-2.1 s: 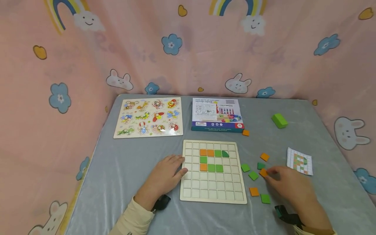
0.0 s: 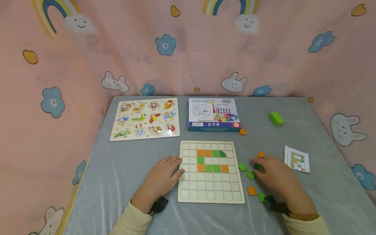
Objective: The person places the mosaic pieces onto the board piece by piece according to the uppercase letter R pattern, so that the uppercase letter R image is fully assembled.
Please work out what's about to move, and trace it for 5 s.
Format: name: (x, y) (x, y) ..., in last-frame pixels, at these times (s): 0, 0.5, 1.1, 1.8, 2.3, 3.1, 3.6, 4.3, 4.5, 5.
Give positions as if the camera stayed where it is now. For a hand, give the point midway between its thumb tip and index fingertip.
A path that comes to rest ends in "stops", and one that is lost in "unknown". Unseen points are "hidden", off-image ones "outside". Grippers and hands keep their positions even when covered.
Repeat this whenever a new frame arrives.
orange square tile: (224, 168) (224, 168) (224, 168) (224, 168) (225, 168) (226, 176) stops
dark green quarter-circle tile: (258, 166) (259, 166) (239, 172) (233, 170) (232, 173) (235, 177) (224, 168) stops
right hand: (256, 165) (258, 167) (238, 172) (233, 170) (232, 171) (234, 176) (227, 171) (229, 180) stops

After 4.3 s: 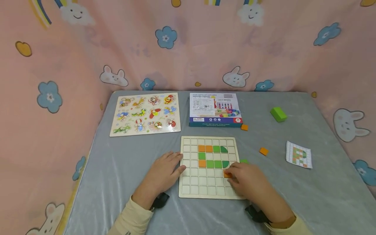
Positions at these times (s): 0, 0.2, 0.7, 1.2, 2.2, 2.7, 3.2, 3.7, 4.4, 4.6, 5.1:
orange square tile: (227, 174) (227, 174) (227, 174) (237, 168) hidden hidden (261, 166) stops
green square tile: hidden hidden hidden hidden (252, 171) (245, 171) (213, 184) (209, 177) (205, 174) (205, 173) (202, 171)
right hand: (231, 177) (231, 176) (230, 175) (241, 170) (254, 172) (247, 172) (218, 183) (212, 178) (209, 176) stops

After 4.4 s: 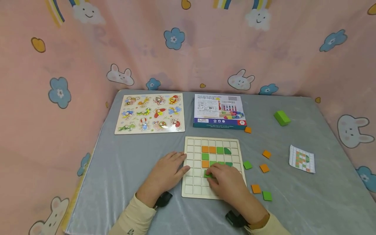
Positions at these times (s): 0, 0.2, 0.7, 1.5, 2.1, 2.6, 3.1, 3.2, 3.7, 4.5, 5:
orange square tile: (267, 154) (267, 154) (267, 154) (267, 154) (267, 154) (266, 158) (224, 174) (221, 175) (214, 173) stops
right hand: (212, 177) (211, 176) (210, 176) (233, 176) (263, 167) (267, 159) (228, 176) (225, 177) (218, 177) (262, 173) (264, 179)

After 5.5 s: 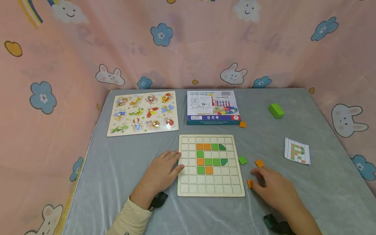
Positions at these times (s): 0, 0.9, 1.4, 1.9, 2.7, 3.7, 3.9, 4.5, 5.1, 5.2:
orange square tile: (250, 184) (252, 184) (253, 177) (241, 175) (228, 177) (201, 179) stops
green square tile: (243, 160) (243, 160) (243, 160) (243, 160) (243, 160) (243, 160) (243, 160) (242, 161) (243, 169) (238, 172)
right hand: (256, 178) (253, 182) (257, 178) (245, 177) (233, 179) (208, 182) (208, 182) (247, 162) (245, 170) (242, 172)

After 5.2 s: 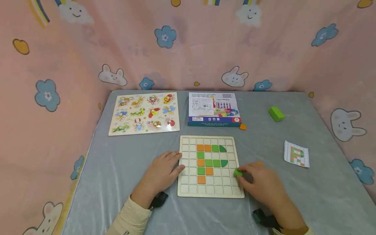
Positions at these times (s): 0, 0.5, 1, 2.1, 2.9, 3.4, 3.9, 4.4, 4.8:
orange square tile: (260, 164) (260, 164) (260, 164) (260, 166) (256, 172) (252, 175) (238, 181) (228, 190) (228, 190)
green square tile: (238, 173) (223, 179) (218, 180) stops
right hand: (242, 174) (228, 183) (223, 184) (260, 169) (260, 175) (256, 177) (243, 183) (234, 192) (238, 188)

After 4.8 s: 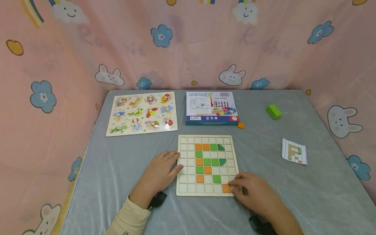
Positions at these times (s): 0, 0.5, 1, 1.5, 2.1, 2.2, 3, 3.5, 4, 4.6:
green square tile: hidden (262, 191) (259, 188) (227, 179) (200, 189) stops
orange square tile: (241, 125) (241, 125) (241, 125) (241, 125) (241, 125) (241, 125) (241, 125) (241, 125) (239, 126) (231, 141)
right hand: (236, 186) (261, 184) (261, 187) (231, 180) (206, 190) (205, 190) (203, 193) (243, 142) (244, 129) (236, 143)

